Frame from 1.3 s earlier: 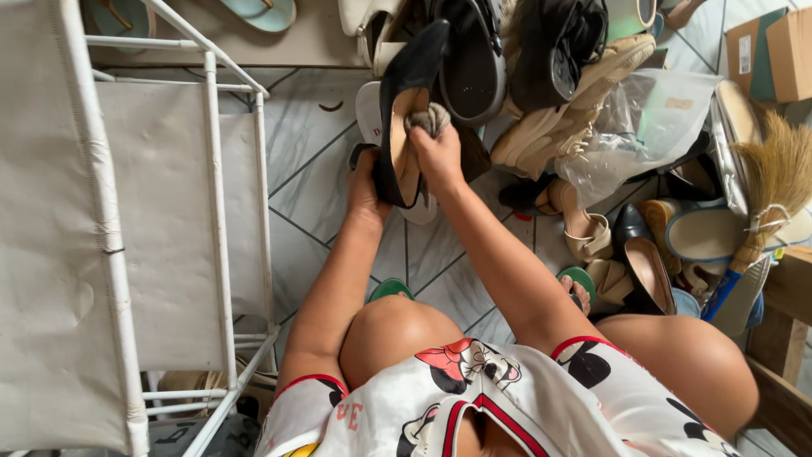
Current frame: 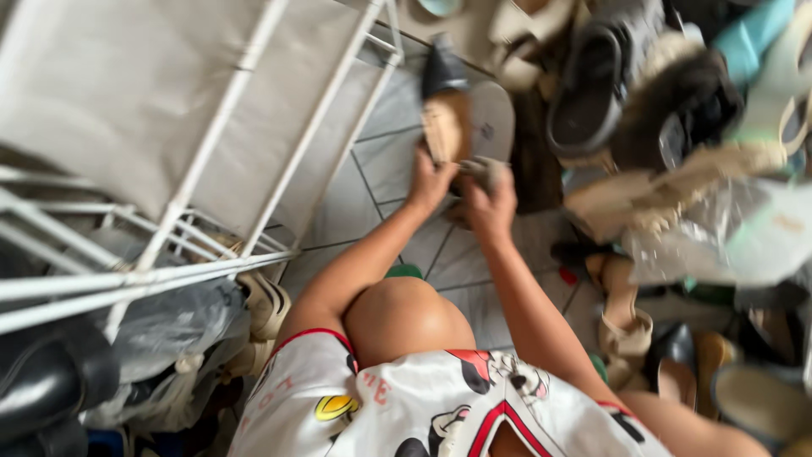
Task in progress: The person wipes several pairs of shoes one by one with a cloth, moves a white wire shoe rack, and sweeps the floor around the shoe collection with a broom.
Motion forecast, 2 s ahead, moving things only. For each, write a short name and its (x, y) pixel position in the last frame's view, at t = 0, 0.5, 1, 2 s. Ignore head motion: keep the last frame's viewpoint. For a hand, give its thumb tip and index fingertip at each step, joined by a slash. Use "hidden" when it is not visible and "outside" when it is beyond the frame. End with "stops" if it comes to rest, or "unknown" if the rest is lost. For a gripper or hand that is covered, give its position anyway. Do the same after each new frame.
black pointed high-heel shoe: (445, 108) (301, 57) (43, 148) hidden
beige wiping cloth: (480, 175) (430, 164) (426, 176) (437, 194)
left hand: (452, 163)/(431, 132) (294, 134)/(261, 78) (2, 161)/outside (437, 155)/(392, 113)
right hand: (469, 175)/(478, 159) (440, 171)/(442, 139) (425, 161)/(428, 141) (439, 192)/(439, 175)

